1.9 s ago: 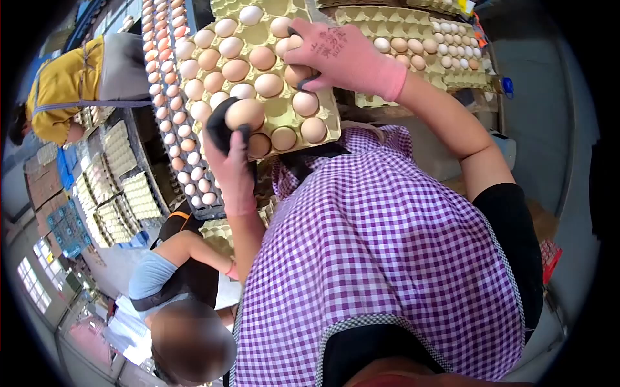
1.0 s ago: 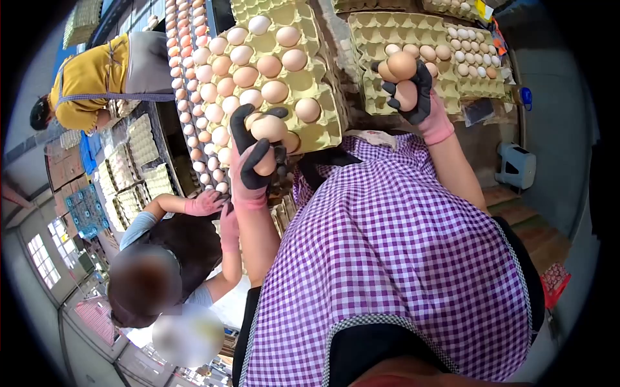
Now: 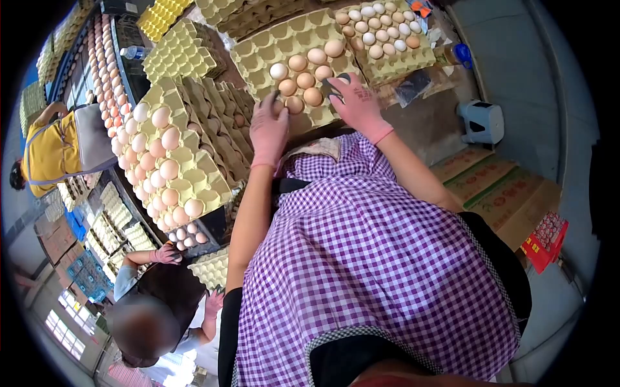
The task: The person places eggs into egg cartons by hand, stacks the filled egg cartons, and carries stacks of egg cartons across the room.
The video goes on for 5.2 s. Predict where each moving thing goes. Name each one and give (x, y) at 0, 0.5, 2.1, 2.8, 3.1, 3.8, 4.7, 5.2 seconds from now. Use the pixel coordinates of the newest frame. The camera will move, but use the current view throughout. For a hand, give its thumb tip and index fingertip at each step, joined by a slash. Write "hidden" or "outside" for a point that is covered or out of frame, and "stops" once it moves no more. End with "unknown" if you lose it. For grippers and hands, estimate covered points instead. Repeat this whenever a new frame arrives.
brown egg: (228, 169) (268, 141) hidden hidden hidden hidden hidden hidden
light brown egg: (229, 144) (258, 120) hidden hidden hidden hidden hidden hidden
pale egg: hidden hidden hidden (166, 222) (166, 222) (166, 222) (166, 221) (132, 221)
brown egg: hidden hidden hidden (175, 218) (175, 218) (175, 218) (174, 222) (157, 225)
pale egg: hidden hidden hidden (137, 193) (137, 193) (159, 251) hidden hidden
left hand: (285, 109)/(275, 93) (240, 121)/(266, 107) (263, 223)/(259, 223) (179, 253)/(171, 252) (152, 218)/(136, 216) (152, 249)/(144, 241) (179, 237)/(161, 220) (147, 235)/(134, 220)
right hand: (327, 102)/(328, 83) (327, 69)/(331, 51) outside (183, 170)/(157, 158) (152, 232)/(134, 220) (107, 193)/(105, 186) (173, 236)/(160, 213) (129, 227)/(121, 200)

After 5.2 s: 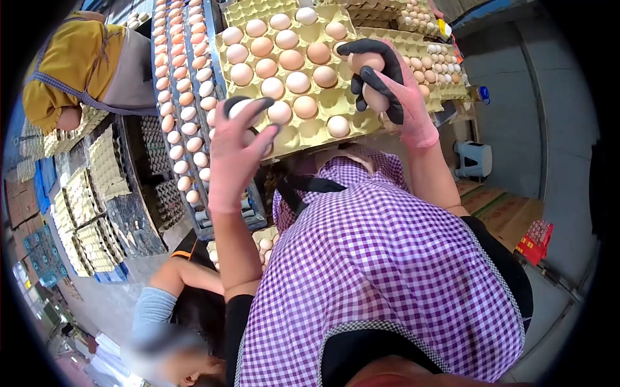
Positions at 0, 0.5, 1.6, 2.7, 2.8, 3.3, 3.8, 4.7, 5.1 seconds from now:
brown egg: (292, 60) (292, 60) (292, 60) (292, 60) (292, 60) (292, 60) (292, 60) (211, 123) (212, 163)
brown egg: (262, 46) (262, 46) (262, 46) (262, 46) (262, 46) (255, 48) (353, 9) (354, 50) (353, 69)
pale egg: (279, 112) (250, 116) hidden hidden hidden hidden hidden hidden hidden
left hand: (267, 133)/(258, 105) (253, 128)/(243, 107) (405, 49)/(395, 35) (420, 31)/(409, 17) (454, 35)/(442, 16) (278, 130)/(264, 112) (219, 33)/(208, 24) (194, 91)/(201, 77) (197, 137)/(199, 120)
right hand: (367, 69)/(352, 46) (316, 44)/(301, 25) (416, 51)/(415, 40) (402, 35)/(398, 24) (402, 18)/(396, 6) (261, 45)/(249, 32) outside (336, 71)/(324, 57) (332, 79)/(322, 55)

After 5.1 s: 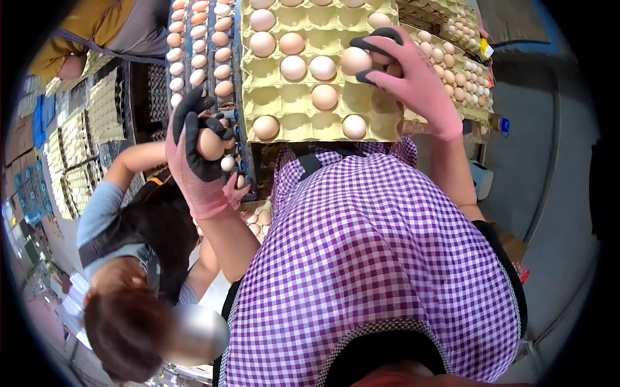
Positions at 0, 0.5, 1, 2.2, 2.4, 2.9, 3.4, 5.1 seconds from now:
pale egg: (263, 20) (263, 20) (263, 18) (245, 22) (231, 38) (445, 118) hidden hidden
white egg: (323, 68) (323, 68) (323, 68) (323, 68) (323, 68) (323, 68) (323, 68) (216, 75)
brown egg: (210, 143) (238, 127) hidden (237, 65) (242, 81) hidden hidden hidden
brown egg: (392, 70) hidden hidden (425, 108) (433, 99) hidden hidden hidden
brown egg: (380, 56) hidden hidden (431, 75) (447, 68) (463, 117) (448, 107) hidden
left hand: (197, 114)/(204, 91) (237, 91)/(239, 72) (290, 42)/(281, 30) (241, 25)/(248, 19) (211, 44)/(243, 26) (441, 126)/(444, 105) (426, 120)/(426, 103) (224, 44)/(221, 35)
right hand: (368, 76)/(364, 46) (368, 76)/(368, 48) (386, 82)/(382, 56) (438, 78)/(416, 55) (460, 71)/(426, 54) (460, 119)/(464, 111) (439, 119)/(442, 105) (306, 19)/(302, 16)

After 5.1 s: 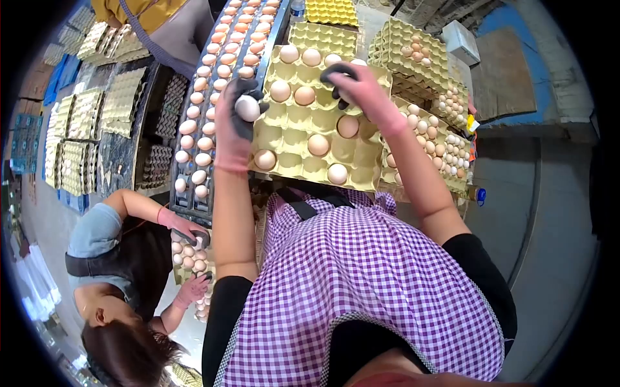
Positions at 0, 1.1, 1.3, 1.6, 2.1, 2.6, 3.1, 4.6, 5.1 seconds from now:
white egg: (358, 64) (353, 65) (355, 62) (358, 62) (353, 57) (188, 164) hidden hidden hidden
pale egg: (289, 54) (288, 52) (276, 42) (228, 158) (245, 223) (199, 213) (188, 200) hidden hidden
left hand: (265, 85)/(262, 77) (285, 62)/(284, 41) (277, 60)/(269, 42) (236, 168)/(227, 156) (251, 230)/(240, 223) (208, 216)/(192, 217) (191, 201)/(177, 201) (202, 219)/(179, 230) (225, 211)/(200, 228)
right hand: (328, 85)/(324, 80) (357, 76)/(359, 59) (360, 73)/(364, 55) (362, 72)/(366, 52) (355, 67)/(354, 46) (197, 169)/(179, 154) (182, 146)/(173, 145) (214, 232)/(213, 228) (414, 159)/(410, 140)

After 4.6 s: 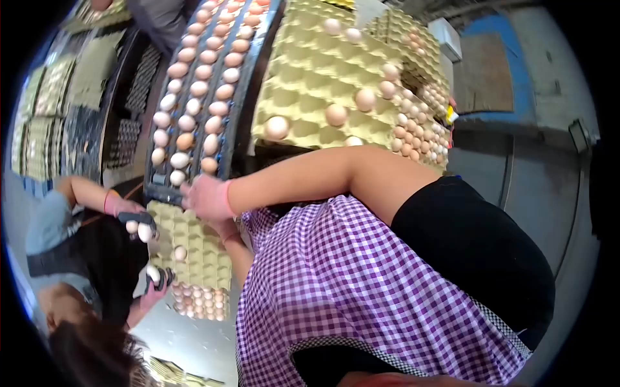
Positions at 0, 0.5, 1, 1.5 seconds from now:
left hand: (188, 194)/(162, 207) (213, 183)/(186, 203) (342, 125)/(345, 103) (356, 109)/(320, 83)
right hand: (201, 207)/(198, 203) (408, 131)/(404, 114) (428, 113)/(426, 98) (408, 110)/(400, 87)

